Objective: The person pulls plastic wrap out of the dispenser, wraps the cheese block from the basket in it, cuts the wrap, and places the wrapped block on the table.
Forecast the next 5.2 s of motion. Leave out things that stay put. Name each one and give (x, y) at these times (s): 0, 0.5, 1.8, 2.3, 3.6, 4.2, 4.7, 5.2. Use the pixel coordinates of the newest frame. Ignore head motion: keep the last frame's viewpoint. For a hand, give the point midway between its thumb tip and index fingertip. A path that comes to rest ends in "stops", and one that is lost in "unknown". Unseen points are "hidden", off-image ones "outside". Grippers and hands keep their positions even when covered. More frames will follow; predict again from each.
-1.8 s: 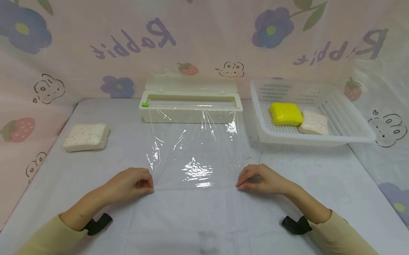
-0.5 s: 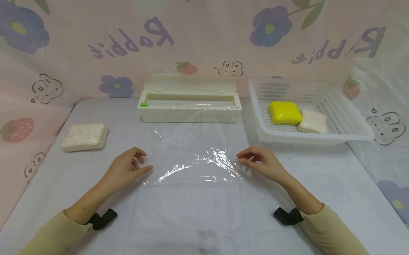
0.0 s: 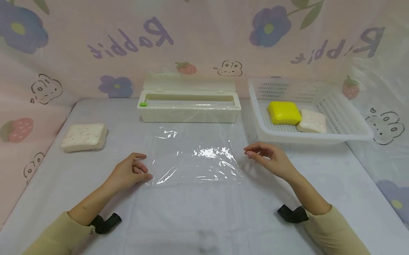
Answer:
yellow cheese block: (284, 113) (284, 113) (284, 113) (284, 113) (277, 108) (275, 94) (248, 101) (223, 115)
right hand: (250, 153) (280, 119) (290, 91) (287, 101) (285, 103) (283, 92) (257, 98) (230, 113)

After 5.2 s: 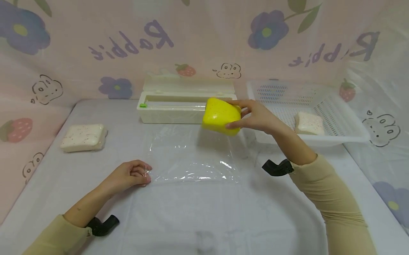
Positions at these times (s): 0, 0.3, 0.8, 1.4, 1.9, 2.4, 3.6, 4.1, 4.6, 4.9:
yellow cheese block: (221, 116) (208, 128) (194, 141) (192, 146) stops
clear plastic wrap sheet: (192, 152) (192, 152) (191, 153) (191, 153) (191, 153) (191, 153) (190, 147) (191, 143) (191, 144) (192, 147)
left hand: (151, 176) (151, 176) (150, 177) (151, 177) (149, 174) (148, 182) (144, 168) (147, 157) (147, 153) (146, 152)
right hand: (229, 114) (215, 125) (199, 139) (196, 145) (197, 146) (216, 157) (238, 164) (236, 152) (235, 148) (233, 149)

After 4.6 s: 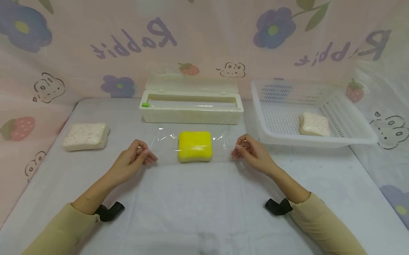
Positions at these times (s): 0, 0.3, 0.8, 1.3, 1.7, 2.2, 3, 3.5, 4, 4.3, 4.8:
yellow cheese block: (195, 146) (195, 149) (195, 149) (195, 150) (194, 148) (194, 148) (195, 147) (194, 148) (194, 144) (194, 136) (193, 128)
clear plastic wrap sheet: (194, 145) (195, 147) (194, 149) (194, 149) (194, 148) (194, 147) (194, 146) (194, 147) (194, 142) (194, 135) (193, 128)
left hand: (149, 153) (148, 152) (152, 153) (152, 156) (146, 151) (170, 153) (185, 157) (186, 156) (185, 143) (184, 131) (181, 119)
right hand: (239, 149) (237, 150) (234, 153) (235, 153) (240, 146) (219, 150) (206, 156) (206, 156) (207, 142) (207, 130) (206, 121)

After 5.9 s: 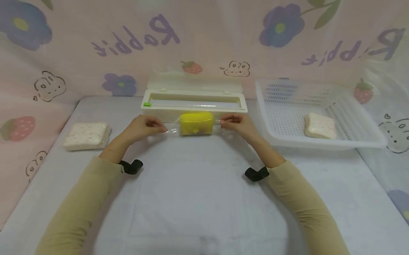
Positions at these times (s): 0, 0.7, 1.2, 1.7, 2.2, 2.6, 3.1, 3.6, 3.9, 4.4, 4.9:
green slide cutter: (147, 104) (147, 104) (147, 104) (147, 104) (147, 104) (147, 104) (145, 104) (146, 105) (148, 106) (157, 106) (170, 105)
left hand: (166, 128) (159, 117) (156, 117) (146, 104) stops
right hand: (223, 121) (231, 117) (230, 117) (224, 109) (195, 99) (163, 99) (144, 104) (147, 104) (150, 104) (157, 105) (171, 106)

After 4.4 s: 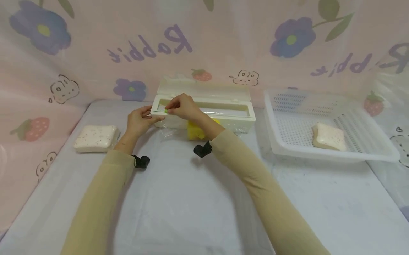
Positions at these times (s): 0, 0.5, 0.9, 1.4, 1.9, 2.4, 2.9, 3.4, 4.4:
green slide cutter: (167, 111) (180, 111) (195, 113) (202, 114) (216, 115) (227, 115) (231, 115) (245, 117) hidden
right hand: (167, 110) (180, 111) (196, 112) (204, 113) (218, 114) (230, 115) (234, 116) (249, 118) (241, 114)

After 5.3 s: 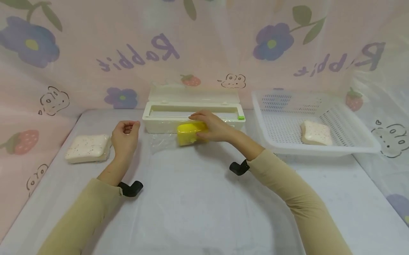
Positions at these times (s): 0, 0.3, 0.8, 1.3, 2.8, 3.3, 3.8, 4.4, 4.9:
yellow cheese block: (192, 133) (192, 133) (193, 132) (192, 133) (194, 161) stops
clear plastic wrap sheet: (191, 135) (192, 134) (192, 133) (192, 134) (195, 165) (195, 168) stops
left hand: (139, 123) (169, 143) (183, 150) (183, 145) (186, 150) (186, 150) (190, 146) stops
right hand: (195, 126) (192, 127) (191, 129) (193, 131) (203, 156) (205, 156) (199, 146) (197, 146) (203, 142)

